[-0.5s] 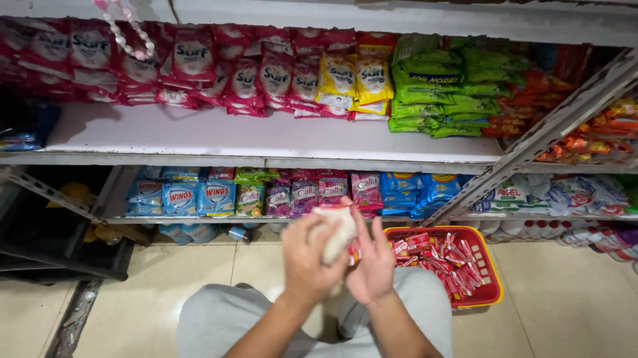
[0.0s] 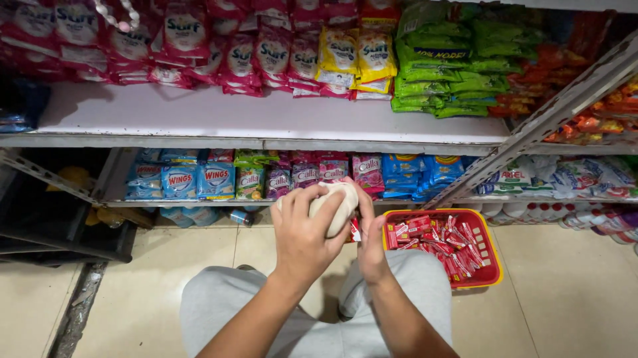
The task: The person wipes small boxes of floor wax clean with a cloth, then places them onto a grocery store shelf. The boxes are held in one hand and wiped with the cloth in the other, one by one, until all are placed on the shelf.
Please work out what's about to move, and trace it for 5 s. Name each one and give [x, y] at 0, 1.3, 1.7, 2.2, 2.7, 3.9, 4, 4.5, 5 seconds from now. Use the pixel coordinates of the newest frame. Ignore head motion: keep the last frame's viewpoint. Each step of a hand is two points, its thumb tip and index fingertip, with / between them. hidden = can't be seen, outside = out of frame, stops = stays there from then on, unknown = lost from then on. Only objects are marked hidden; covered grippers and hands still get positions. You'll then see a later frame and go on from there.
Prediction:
small red floor wax box: [351, 211] [375, 215] [364, 220] [373, 228] [363, 213] [353, 212] [349, 202] [357, 204] [353, 206]
white wiping cloth: [334, 207] [343, 227] [339, 205] [352, 218] [338, 238] [327, 224] [338, 228] [341, 227] [344, 230]
left hand: [349, 223]/[343, 195] [354, 244]/[347, 217] [355, 227]/[348, 196] [366, 247]/[361, 216] [349, 252]/[348, 225] [339, 238]/[335, 215] [347, 244]/[342, 221] [354, 251]/[350, 222] [357, 259]/[354, 232]
right hand: [386, 219]/[352, 181] [373, 206]/[382, 189] [384, 206]/[377, 188] [395, 204]/[356, 195] [379, 236]/[369, 182] [368, 206]/[354, 172] [381, 182]/[351, 170] [384, 186]/[345, 191] [376, 190]/[335, 202]

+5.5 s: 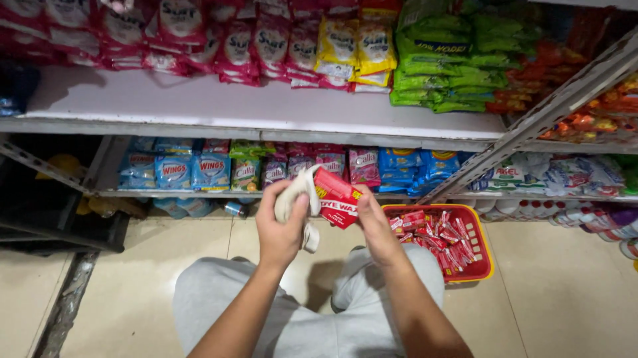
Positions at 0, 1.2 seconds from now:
small red floor wax box: [337, 199] outside
white wiping cloth: [298, 202] [345, 239]
left hand: [307, 201]/[295, 185] [347, 227]/[347, 219]
right hand: [366, 196]/[344, 189] outside

